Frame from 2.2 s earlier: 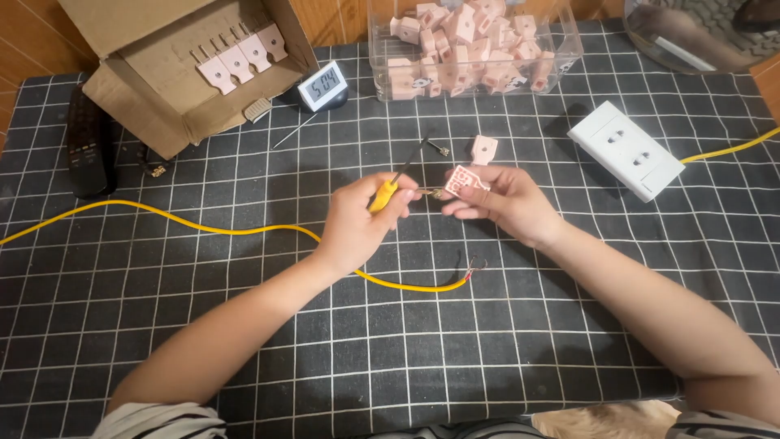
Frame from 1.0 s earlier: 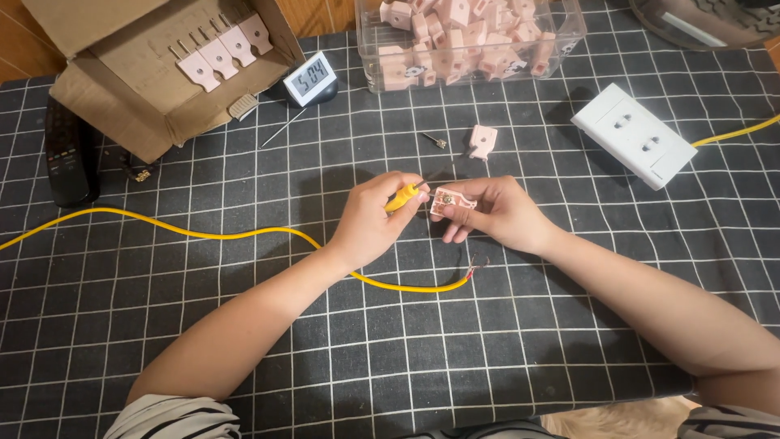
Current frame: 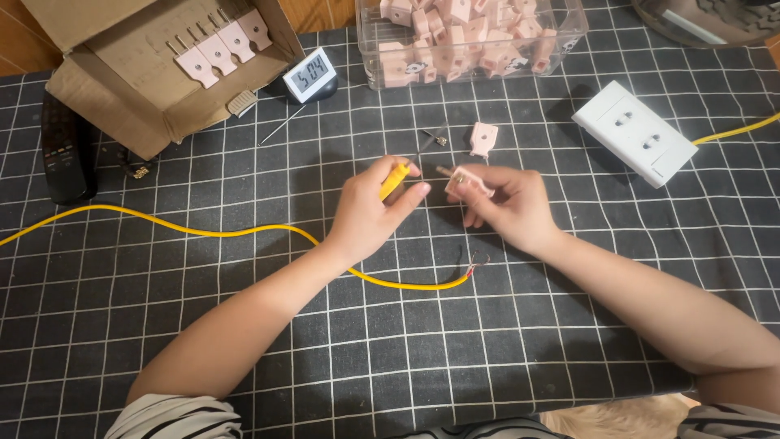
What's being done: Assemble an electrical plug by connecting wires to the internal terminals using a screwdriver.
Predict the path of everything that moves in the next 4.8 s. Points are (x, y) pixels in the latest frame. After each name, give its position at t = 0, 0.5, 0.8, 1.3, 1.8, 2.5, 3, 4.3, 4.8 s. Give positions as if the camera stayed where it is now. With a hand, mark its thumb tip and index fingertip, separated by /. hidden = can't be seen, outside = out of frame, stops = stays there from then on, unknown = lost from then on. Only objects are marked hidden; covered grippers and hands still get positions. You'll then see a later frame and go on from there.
yellow-handled screwdriver: (400, 173) (414, 185) (416, 186) (426, 176) (423, 179) (430, 181) (426, 181) (394, 135) (388, 159)
pink plug body: (469, 183) (461, 204) (461, 204) (504, 145) (498, 151) (491, 158) (486, 159) (494, 141) (485, 149)
metal plug prong: (452, 174) (444, 199) (444, 199) (493, 136) (486, 143) (478, 149) (474, 150) (491, 124) (481, 131)
left hand: (425, 188)/(418, 174) (441, 198)/(434, 189) (442, 199)/(431, 182) (421, 189)/(422, 169) (418, 188)/(422, 173) (428, 193)/(428, 177) (435, 193)/(426, 158) (385, 149)/(393, 133) (380, 167)/(394, 150)
right hand: (458, 189)/(451, 170) (450, 215)/(442, 189) (449, 213)/(442, 190) (494, 148)/(494, 130) (484, 154)/(488, 137) (480, 161)/(484, 143) (476, 164)/(480, 146) (495, 132)/(477, 138) (488, 138)/(471, 143)

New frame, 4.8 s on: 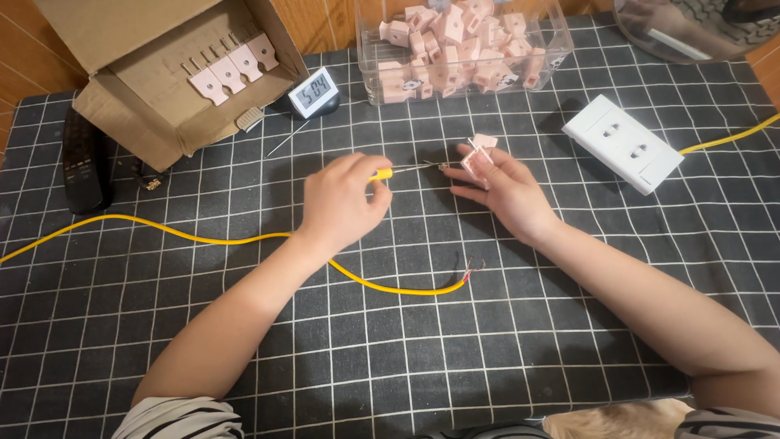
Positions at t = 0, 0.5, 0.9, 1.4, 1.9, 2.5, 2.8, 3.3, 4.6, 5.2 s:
yellow-handled screwdriver: (384, 174) (379, 164) (379, 158) (407, 192) (429, 249) (419, 227) (398, 183) (410, 187) (414, 197) (403, 187)
pink plug body: (478, 165) (472, 169) (464, 171) (461, 181) (467, 171) (460, 177) (446, 196) (443, 207) (443, 222) (465, 178)
metal plug prong: (473, 148) (465, 154) (458, 154) (453, 163) (465, 151) (460, 158) (439, 179) (434, 190) (439, 206) (470, 161)
metal plug prong: (438, 165) (438, 165) (425, 164) (416, 245) (418, 229) (421, 208) (422, 195) (428, 204) (430, 212) (456, 164)
left hand: (376, 182)/(389, 166) (373, 173)/(382, 153) (391, 169)/(387, 156) (405, 196)/(417, 176) (421, 250)/(436, 237) (405, 220)/(423, 216) (411, 192)/(415, 184) (423, 198)/(424, 188) (420, 204)/(424, 193) (402, 196)/(398, 181)
right hand: (479, 154)/(464, 159) (471, 160)/(457, 173) (467, 161)/(444, 170) (465, 175)/(442, 187) (469, 159)/(454, 176) (461, 167)/(448, 181) (448, 191)/(432, 198) (442, 205)/(426, 207) (436, 227)/(427, 229) (460, 179)/(452, 171)

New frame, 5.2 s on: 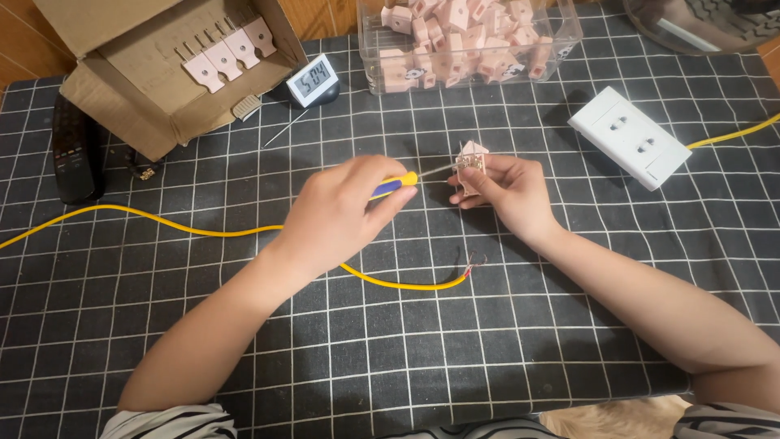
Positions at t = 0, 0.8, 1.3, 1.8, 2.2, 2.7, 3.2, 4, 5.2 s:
yellow-handled screwdriver: (408, 179) (408, 187) (420, 188) (432, 190) (392, 150) (367, 155) stops
pink plug body: (470, 171) (468, 173) (465, 176) (468, 177) (509, 135) (473, 164) (466, 166) (447, 195) (428, 194)
pink plug cover: (474, 149) (474, 149) (474, 149) (474, 149) (474, 149) (432, 169) (416, 207) (439, 198) (431, 193)
left hand: (407, 189)/(403, 173) (411, 191)/(401, 191) (424, 207)/(429, 185) (430, 204)/(429, 200) (396, 160)/(393, 145) (417, 197)/(437, 177) (418, 227)/(428, 201) (445, 218)/(452, 187) (427, 180)/(425, 187)
right hand: (465, 172)/(457, 163) (459, 175)/(455, 165) (457, 181)/(455, 168) (460, 182)/(458, 169) (504, 133)/(495, 138) (466, 157)/(456, 159) (462, 162)/(451, 165) (445, 204)/(429, 187) (490, 160)/(489, 154)

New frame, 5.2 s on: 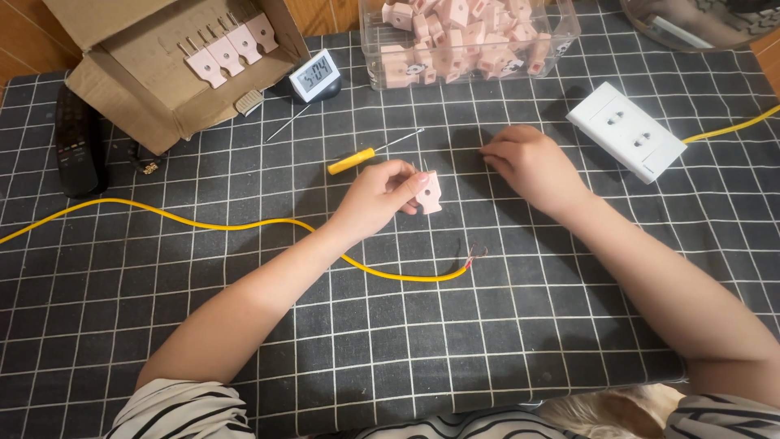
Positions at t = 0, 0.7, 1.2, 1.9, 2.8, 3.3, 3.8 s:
yellow-handled screwdriver: (368, 154) (368, 154) (368, 154) (400, 153) (419, 191) (427, 192) (419, 187)
pink plug body: (427, 193) (436, 193) (444, 178) (458, 163) (459, 162) (455, 166) (451, 169)
pink plug cover: (429, 191) (438, 190) (445, 178) (458, 160) (457, 160) (453, 165) (448, 169)
small dark screw: hidden hidden (446, 179) (458, 162) (457, 163) (451, 168) (446, 172)
left hand: (425, 179)/(423, 186) (438, 181)/(435, 187) (414, 164)/(413, 160) (397, 168)/(399, 143) (427, 203)/(411, 194) (431, 208)/(428, 204) (424, 203)/(408, 182)
right hand: (488, 158)/(487, 153) (444, 202)/(442, 195) (449, 184)/(438, 179) (457, 179)/(451, 165) (452, 174)/(451, 167) (447, 182)/(450, 173) (443, 185)/(448, 175)

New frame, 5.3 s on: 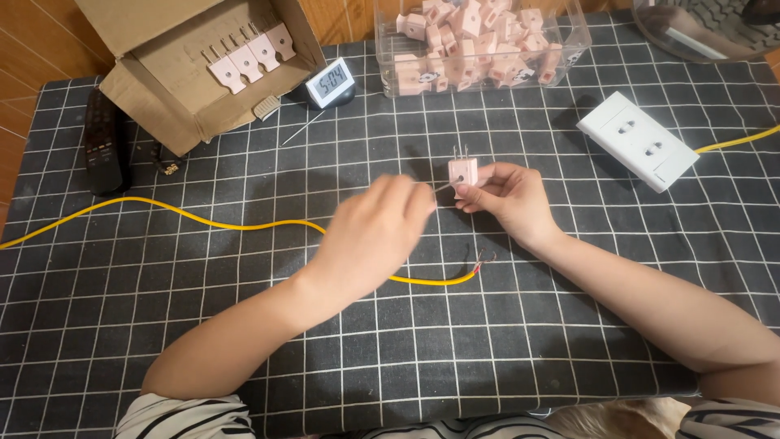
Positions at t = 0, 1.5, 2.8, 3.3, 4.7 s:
yellow-handled screwdriver: (436, 190) (426, 179) (425, 174) (405, 186) (405, 186)
pink plug body: (464, 176) (498, 144) (496, 140) (475, 162) (212, 76)
pink plug cover: (461, 174) (493, 145) (492, 140) (472, 162) (212, 74)
small dark screw: (461, 178) (489, 149) (491, 143) (472, 167) hidden
left hand: (425, 205)/(421, 197) (423, 185)/(428, 175) (413, 185)/(414, 172) (414, 185)/(422, 164) (211, 80)/(199, 62)
right hand: (455, 190)/(460, 181) (482, 162)/(496, 152) (485, 153)/(494, 143) (467, 179)/(472, 159) (448, 207)/(440, 191)

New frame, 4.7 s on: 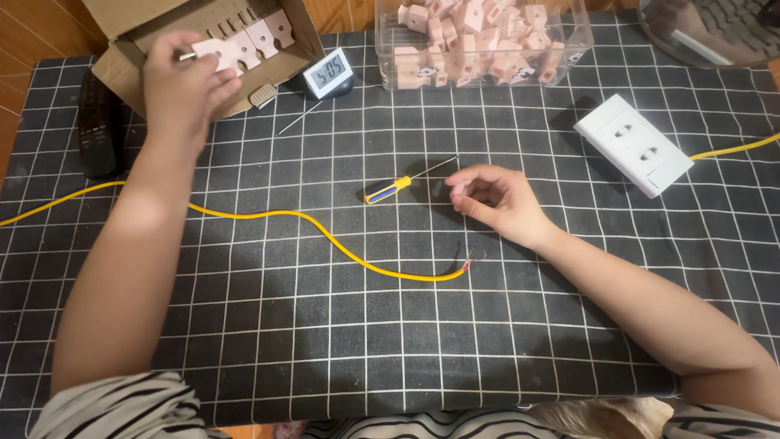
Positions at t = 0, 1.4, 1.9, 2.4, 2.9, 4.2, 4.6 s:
yellow-handled screwdriver: (403, 182) (403, 182) (403, 182) (403, 182) hidden (423, 168) (425, 162)
pink plug cover: (214, 51) (210, 67) stops
left hand: (213, 59)/(202, 39) (316, 30)/(329, 38) unknown
right hand: (455, 202)/(447, 185) (451, 203)/(444, 195) (453, 205)/(445, 198) (465, 193)/(455, 184) (509, 146)/(478, 134) stops

